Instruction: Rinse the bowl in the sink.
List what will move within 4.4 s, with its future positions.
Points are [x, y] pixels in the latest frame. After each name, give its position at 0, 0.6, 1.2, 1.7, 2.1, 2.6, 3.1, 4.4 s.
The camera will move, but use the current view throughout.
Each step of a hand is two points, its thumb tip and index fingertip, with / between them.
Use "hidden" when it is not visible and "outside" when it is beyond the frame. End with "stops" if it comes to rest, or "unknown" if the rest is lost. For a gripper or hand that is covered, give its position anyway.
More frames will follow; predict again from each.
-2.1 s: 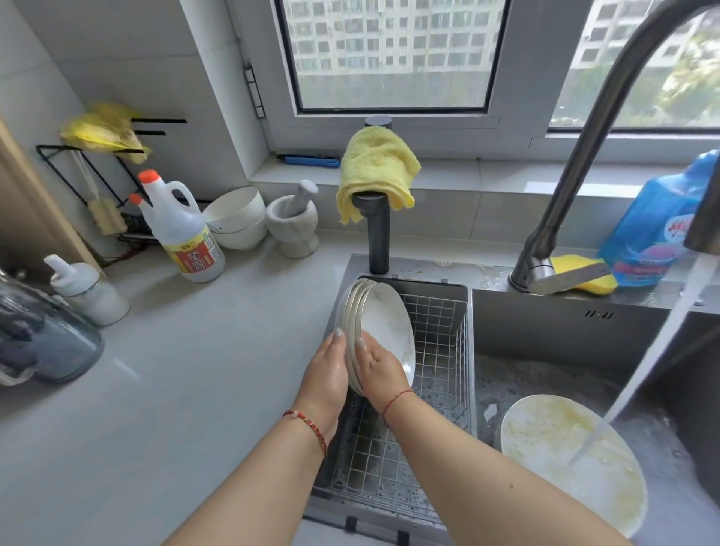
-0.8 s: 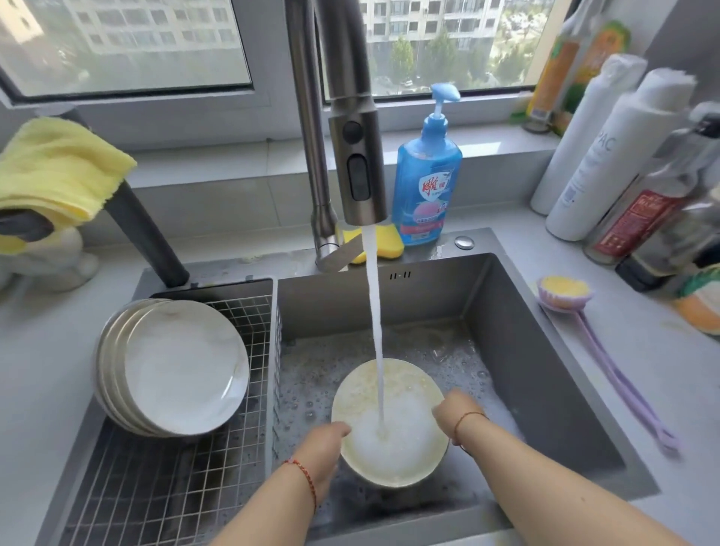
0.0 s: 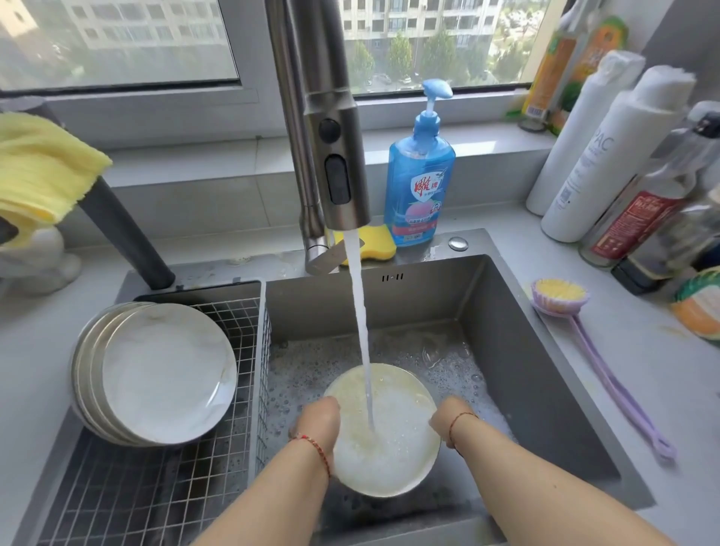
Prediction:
white gold-rimmed shallow bowl: [380, 429] [383, 421] [379, 401] [362, 391] [385, 413] [373, 395] [381, 399] [386, 395]
left hand: [332, 407]/[340, 413] [329, 434]/[339, 439] [330, 413]/[345, 415] [305, 393]/[317, 383] [313, 403]/[338, 399] [305, 391]/[327, 386] [305, 383]/[332, 376] [305, 386]/[334, 384]
right hand: [437, 420]/[440, 416] [433, 419]/[430, 411] [435, 401]/[424, 394] [366, 455]/[365, 447] [337, 399]/[323, 370] [357, 473]/[334, 437] [384, 381]/[382, 348] [326, 452]/[307, 419]

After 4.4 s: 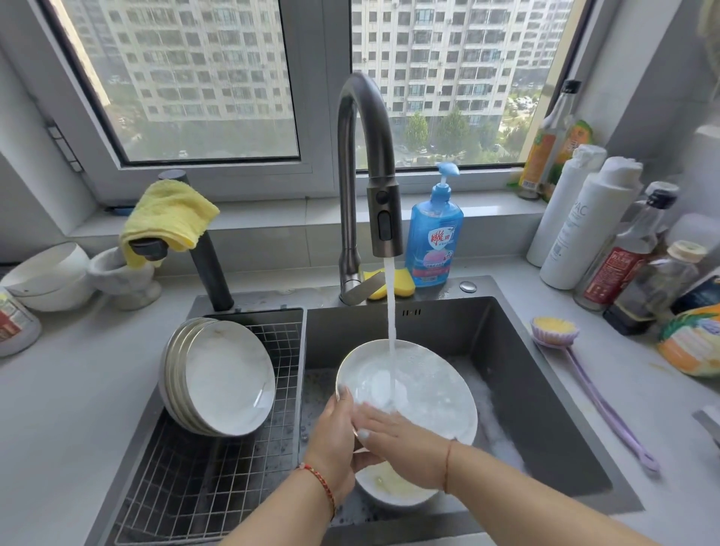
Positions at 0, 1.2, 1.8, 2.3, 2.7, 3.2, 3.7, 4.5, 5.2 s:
white gold-rimmed shallow bowl: [407, 397] [413, 410] [428, 393] [430, 383] [399, 394] [390, 400] [384, 409] [354, 383] [376, 403]
left hand: [344, 382]/[364, 388] [396, 365]/[393, 380] [370, 347]/[400, 362] [394, 389]/[404, 392] [355, 384]/[365, 388] [369, 389]/[367, 389] [400, 414]/[380, 391] [344, 396]/[339, 379] [353, 352]/[372, 379]
right hand: [361, 432]/[344, 411] [411, 434]/[416, 442] [456, 412]/[433, 394] [464, 378]/[449, 366] [450, 394]/[427, 381] [443, 408]/[418, 388] [403, 404]/[381, 416] [394, 354]/[383, 356] [370, 426]/[372, 422]

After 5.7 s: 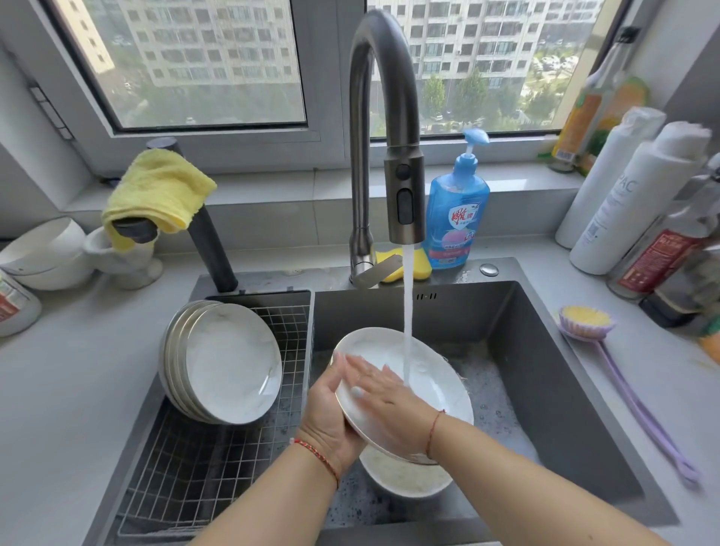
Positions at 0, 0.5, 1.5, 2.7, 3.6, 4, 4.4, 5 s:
white gold-rimmed shallow bowl: [403, 393] [383, 386] [400, 382] [434, 382] [329, 365] [224, 336] [225, 350] [235, 357]
left hand: [346, 348]/[381, 359] [333, 347]/[365, 349] [366, 352]/[375, 345] [395, 358]/[383, 363] [288, 359]/[306, 371] [176, 351]/[211, 344] [115, 360]/[171, 356] [113, 367]/[163, 361]
right hand: [352, 399]/[340, 365] [383, 439]/[394, 411] [386, 446]/[382, 395] [471, 374]/[450, 362] [319, 382]/[306, 376] [205, 353]/[195, 348] [201, 358]/[201, 357] [189, 366]/[186, 377]

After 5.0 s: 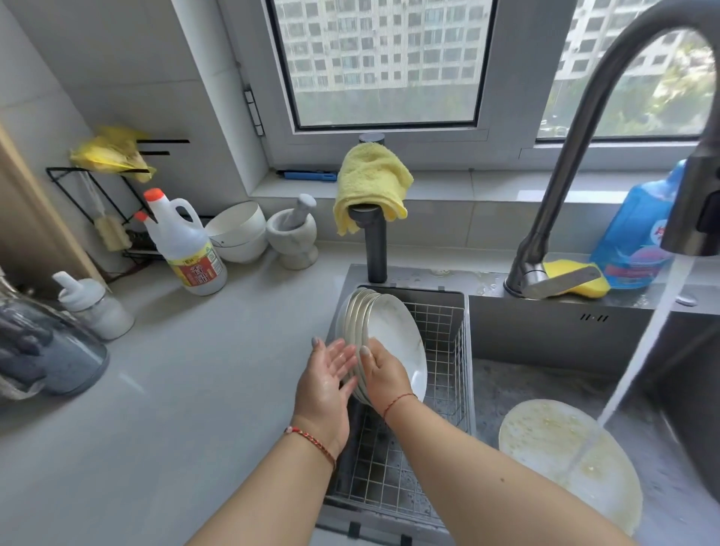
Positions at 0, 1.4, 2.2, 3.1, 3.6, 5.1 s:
white gold-rimmed shallow bowl: [570, 467] [568, 468] [579, 462] [607, 402] [643, 428] [622, 415]
left hand: [318, 338]/[347, 339] [523, 427]/[536, 448] [518, 441]/[530, 461] [540, 385]/[564, 395] [555, 386]/[588, 398] [542, 380]/[563, 396]
right hand: [361, 348]/[355, 358] [641, 499]/[637, 498] [649, 490]/[658, 477] [682, 429]/[691, 433] [560, 411]/[533, 374] [601, 454]/[558, 429]

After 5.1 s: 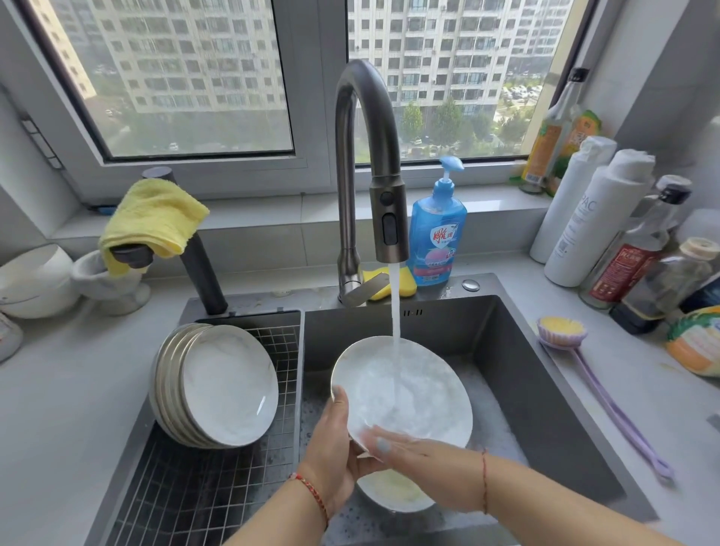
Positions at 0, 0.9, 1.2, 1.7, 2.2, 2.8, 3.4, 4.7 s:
white gold-rimmed shallow bowl: [402, 397] [400, 393] [417, 397] [432, 434] [426, 412] [404, 404] [381, 406] [434, 417]
left hand: [338, 383]/[371, 390] [356, 376]/[371, 381] [391, 377]/[394, 381] [402, 372]/[403, 368] [372, 379]/[398, 402] [352, 405]/[362, 409] [357, 385]/[358, 386] [373, 420]/[368, 429]
right hand: [369, 439]/[352, 424] [396, 462]/[393, 428] [422, 442]/[415, 438] [428, 451]/[433, 454] [454, 435]/[434, 419] [455, 412]/[430, 398] [433, 403]/[411, 399] [426, 422]/[429, 409]

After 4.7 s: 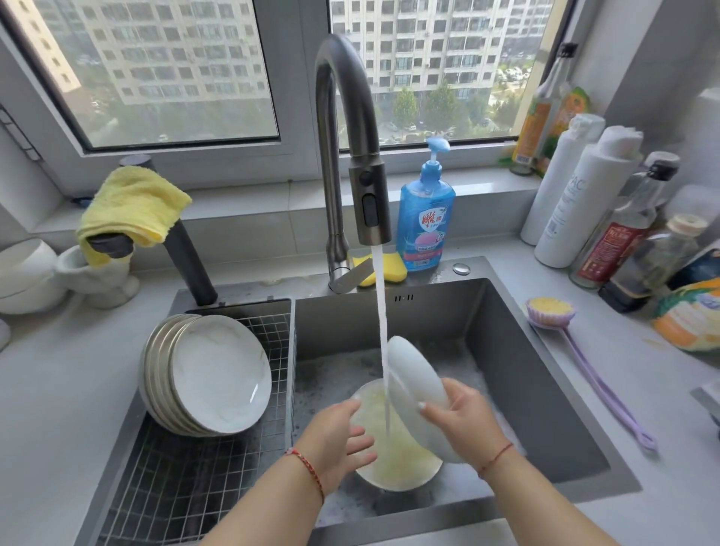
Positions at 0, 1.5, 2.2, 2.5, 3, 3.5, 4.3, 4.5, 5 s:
white gold-rimmed shallow bowl: [423, 399] [362, 383] [363, 406] [357, 403] [278, 350] [203, 366] [211, 368] [211, 363] [213, 371]
left hand: [363, 403]/[359, 413] [312, 348]/[323, 335] [345, 358]/[350, 357] [319, 377]/[345, 389] [241, 391]/[268, 394] [164, 403]/[196, 393] [134, 427]/[169, 422] [153, 417]/[190, 413] [290, 385]/[316, 400]
right hand: [415, 403]/[417, 391] [361, 439]/[363, 415] [359, 420]/[360, 429] [363, 411]/[353, 411] [283, 365]/[280, 372] [203, 371]/[209, 391] [179, 374]/[182, 399] [180, 380]/[184, 378] [388, 410]/[396, 430]

